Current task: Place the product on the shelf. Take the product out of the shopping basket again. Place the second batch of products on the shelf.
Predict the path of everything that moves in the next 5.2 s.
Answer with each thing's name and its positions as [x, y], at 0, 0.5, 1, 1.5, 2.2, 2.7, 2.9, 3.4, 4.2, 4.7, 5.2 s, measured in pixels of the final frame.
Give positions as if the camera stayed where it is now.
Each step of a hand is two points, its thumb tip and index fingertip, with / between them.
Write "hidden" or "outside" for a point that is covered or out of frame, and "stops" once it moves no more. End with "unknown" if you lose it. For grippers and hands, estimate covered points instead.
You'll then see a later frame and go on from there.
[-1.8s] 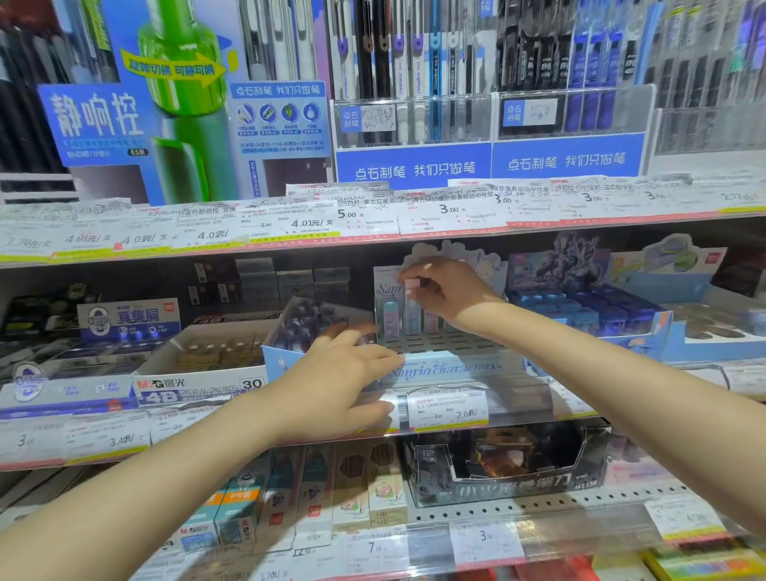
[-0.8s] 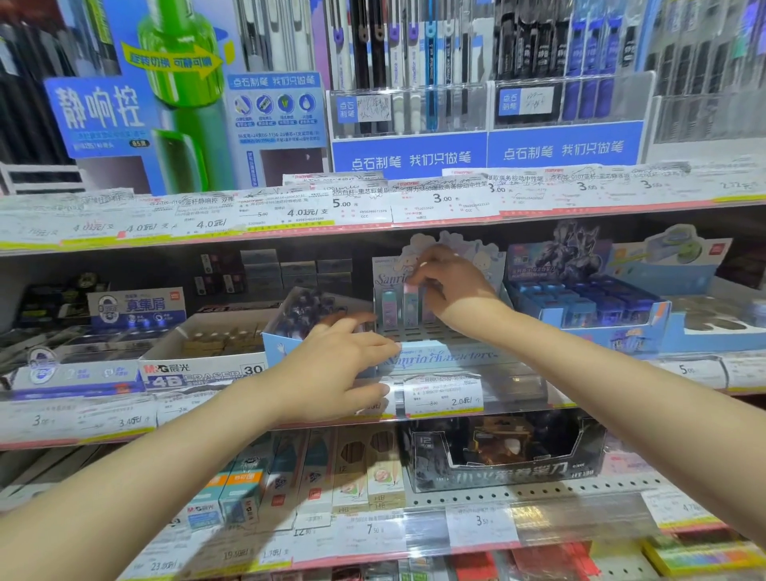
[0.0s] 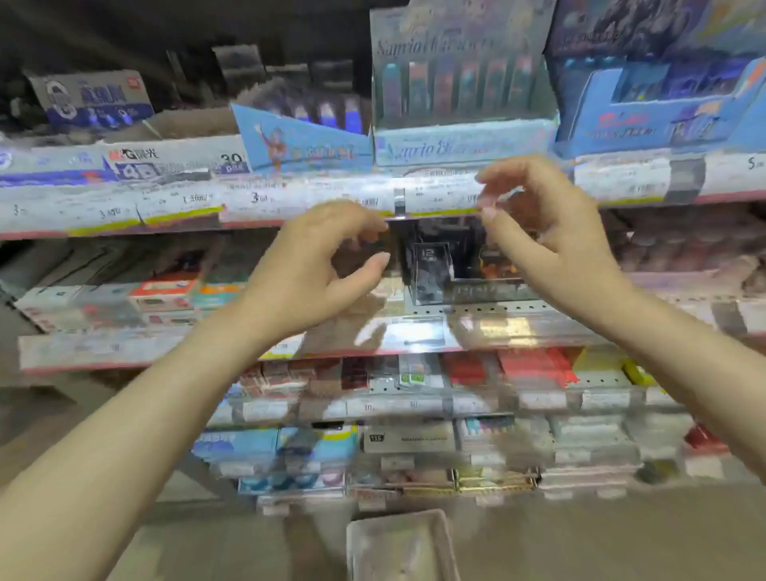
light blue eraser with pink tip: hidden hidden hidden hidden hidden hidden [397, 541] [399, 546] [391, 481] [407, 398] [518, 191]
pink-purple stick eraser: hidden hidden hidden [368, 548] [388, 545] [391, 541] [390, 540] [388, 536] [375, 470] [382, 356] [476, 137]
light blue stick eraser: hidden hidden hidden hidden hidden hidden hidden outside [337, 551] [272, 490] [461, 278]
bunch of pastel erasers: hidden hidden [405, 563] [405, 563] [397, 564] [400, 563] [401, 563] [404, 563] [397, 571] outside [752, 234]
left hand: [383, 251]/[382, 231] [357, 501]/[352, 505] [371, 580]/[369, 564] outside/[375, 552] outside/[390, 562] [394, 556]/[393, 549] [389, 557]/[392, 548] [393, 552]/[390, 556] [379, 504]/[371, 510] [389, 427]/[364, 423] [496, 162]/[512, 180]
right hand: [484, 206]/[477, 176] [420, 487]/[413, 483] [428, 577]/[420, 572] [414, 559]/[415, 541] [395, 563]/[411, 537] [412, 558]/[412, 538] [408, 549]/[412, 536] [411, 541]/[408, 542] [409, 478]/[404, 468] [426, 385]/[443, 392] [532, 220]/[533, 221]

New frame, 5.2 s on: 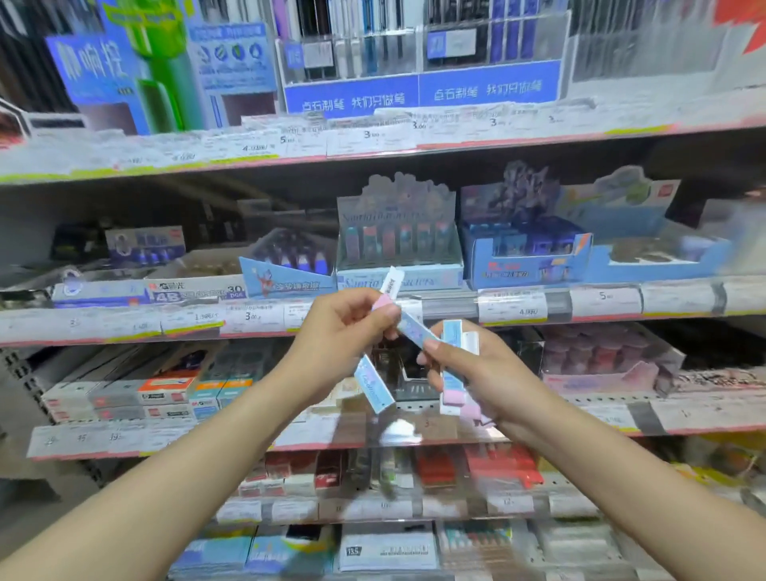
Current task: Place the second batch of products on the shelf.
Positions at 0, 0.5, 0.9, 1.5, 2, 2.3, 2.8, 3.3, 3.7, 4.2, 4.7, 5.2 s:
light blue eraser with pink tip: [410, 326] [384, 283] [338, 259] [392, 224] [388, 228] [388, 238] [386, 244] hidden hidden hidden hidden hidden
pink-purple stick eraser: [389, 289] [379, 243] [362, 235] [342, 226] [343, 288] [340, 286] [339, 286] [359, 238] [367, 221] [374, 244] [391, 246] [389, 228]
light blue stick eraser: [372, 383] [342, 313] [311, 273] [299, 288] [270, 304] [266, 302] [266, 301] [293, 281] [321, 264] [321, 259] [332, 252] [342, 270]
bunch of pastel erasers: [458, 369] [424, 243] [368, 222] [417, 203] [407, 204] [403, 217] [401, 235] [401, 222] [420, 228] [419, 221] [407, 214] [412, 202]
left hand: [394, 308]/[402, 320] [397, 248]/[385, 272] [354, 217]/[355, 240] [340, 239]/[335, 250] [334, 296]/[358, 263] [331, 301]/[358, 285] [328, 303]/[354, 290] [351, 257]/[337, 255] [361, 229]/[353, 224] [364, 232]/[367, 224] [377, 227]/[366, 221] [387, 236]/[386, 236]
right hand: [424, 344]/[423, 345] [385, 246]/[385, 249] [337, 235]/[339, 234] [393, 205]/[395, 198] [386, 211]/[382, 196] [385, 223]/[378, 210] [391, 237]/[380, 222] [372, 220]/[382, 234] [382, 206]/[378, 226] [393, 215]/[397, 227] [364, 222]/[383, 242] [374, 201]/[377, 197]

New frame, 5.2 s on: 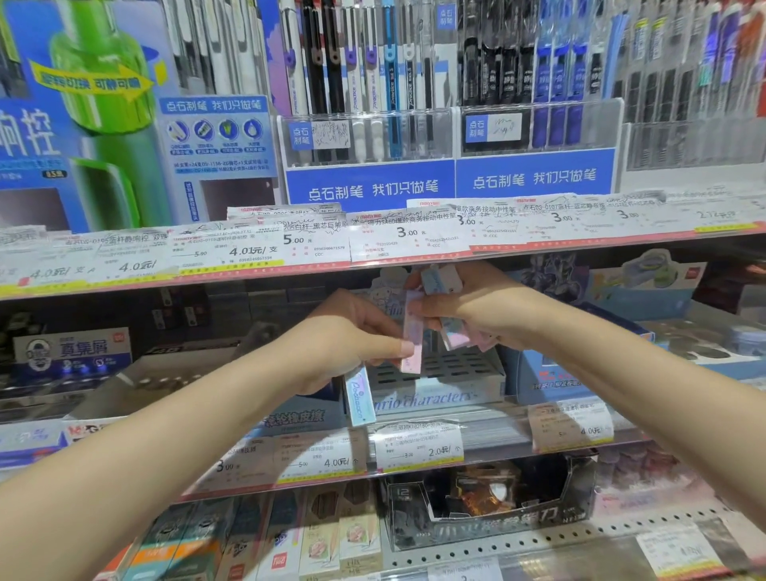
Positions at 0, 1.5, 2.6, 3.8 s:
pink-purple stick eraser: [413, 332] [428, 334] [427, 340] hidden
light blue stick eraser: [359, 395] [308, 428] [308, 422] [419, 343]
bunch of pastel erasers: [451, 305] [446, 298] [440, 320] [465, 313]
left hand: [417, 347]/[415, 347] [368, 381]/[393, 378] [370, 386]/[390, 377] [431, 337]/[425, 344]
right hand: [399, 303]/[402, 298] [420, 312]/[419, 306] [420, 328]/[412, 318] [412, 310]/[425, 320]

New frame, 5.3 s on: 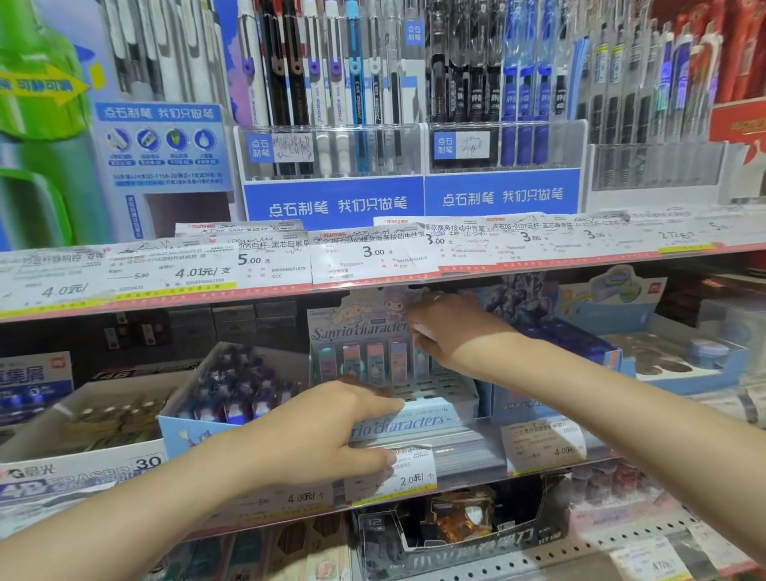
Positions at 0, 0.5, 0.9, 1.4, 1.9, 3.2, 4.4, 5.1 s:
bunch of pastel erasers: [426, 331] [445, 318] [438, 357] [434, 355] [436, 351] [467, 322] [465, 319] [465, 326]
blue stick eraser: hidden hidden hidden [394, 334] [381, 369] [436, 340] [441, 347] [440, 347]
left hand: [401, 448]/[415, 389] [417, 377]/[411, 375] [432, 367]/[406, 357] [396, 345]/[387, 344] [372, 364]/[376, 343] [395, 441]/[398, 407] [398, 445]/[399, 398] [401, 432]/[405, 388]
right hand: [416, 332]/[418, 332] [402, 306]/[411, 319] [386, 312]/[385, 327] [386, 316]/[385, 332] [370, 350]/[377, 364] [425, 313]/[432, 315] [437, 313]/[432, 314] [434, 310]/[439, 315]

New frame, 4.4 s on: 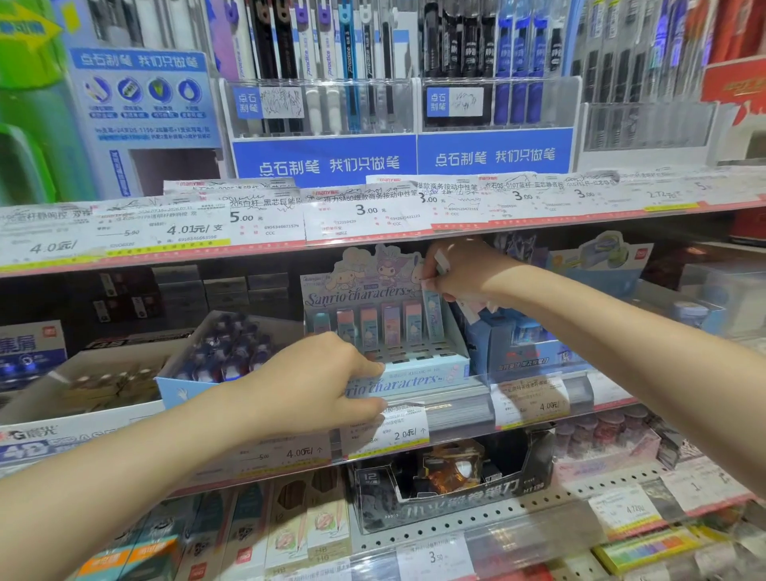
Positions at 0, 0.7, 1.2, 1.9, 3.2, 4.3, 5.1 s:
bunch of pastel erasers: [457, 284] [456, 290] [459, 289] [460, 279] [454, 289] [406, 298] [395, 288]
purple eraser with teal tip: hidden hidden hidden hidden hidden [356, 303] [324, 300]
left hand: [392, 400]/[393, 360] [395, 390]/[398, 350] [390, 388]/[396, 347] [393, 397]/[400, 353] [395, 385]/[399, 349] [359, 334]/[347, 321] [302, 288]/[320, 304]
right hand: [429, 279]/[425, 279] [426, 276]/[431, 280] [432, 277]/[430, 278] [437, 286]/[435, 288] [443, 294]/[439, 302] [355, 260]/[346, 270] [344, 291]/[345, 289]

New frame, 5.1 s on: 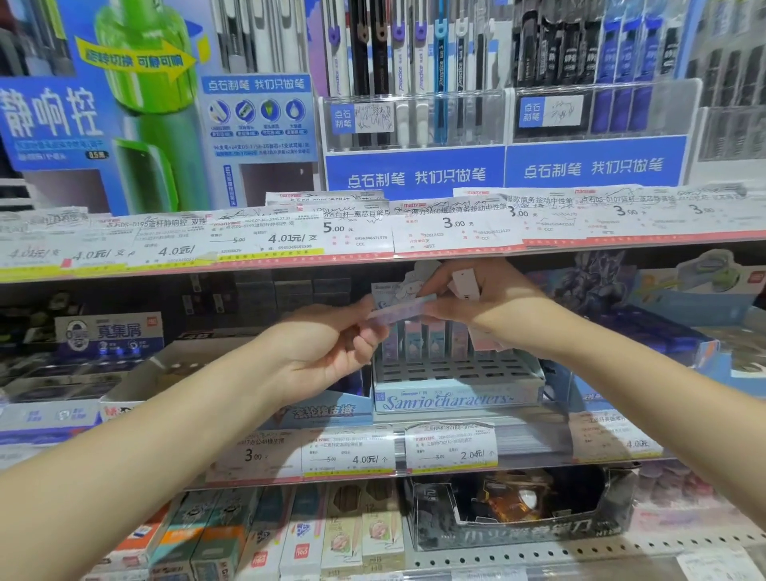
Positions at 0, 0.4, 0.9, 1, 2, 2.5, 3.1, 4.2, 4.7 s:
bunch of pastel erasers: [472, 302] [431, 291] [407, 292] [402, 293] [441, 349] [483, 319] [451, 300] hidden [467, 351]
purple eraser with teal tip: [401, 310] [402, 338] [392, 339] [391, 340] [391, 345] stops
blue eraser with pink tip: hidden hidden hidden hidden [419, 316] [410, 347] [430, 326] [414, 346] [414, 346]
left hand: [376, 297]/[392, 314] [371, 409]/[387, 386] [370, 425]/[404, 384] [369, 426]/[404, 384] [446, 351]/[411, 330] [378, 326]/[395, 337] [387, 408]/[390, 400] [379, 415]/[403, 386] [416, 380]/[409, 383]
right hand: [418, 302]/[421, 300] [401, 304]/[394, 307] [385, 309]/[382, 310] [381, 312]/[376, 311] [394, 255]/[388, 299] [418, 319]/[411, 313] [424, 305]/[408, 287] [412, 325]/[393, 321] [429, 280]/[412, 289]

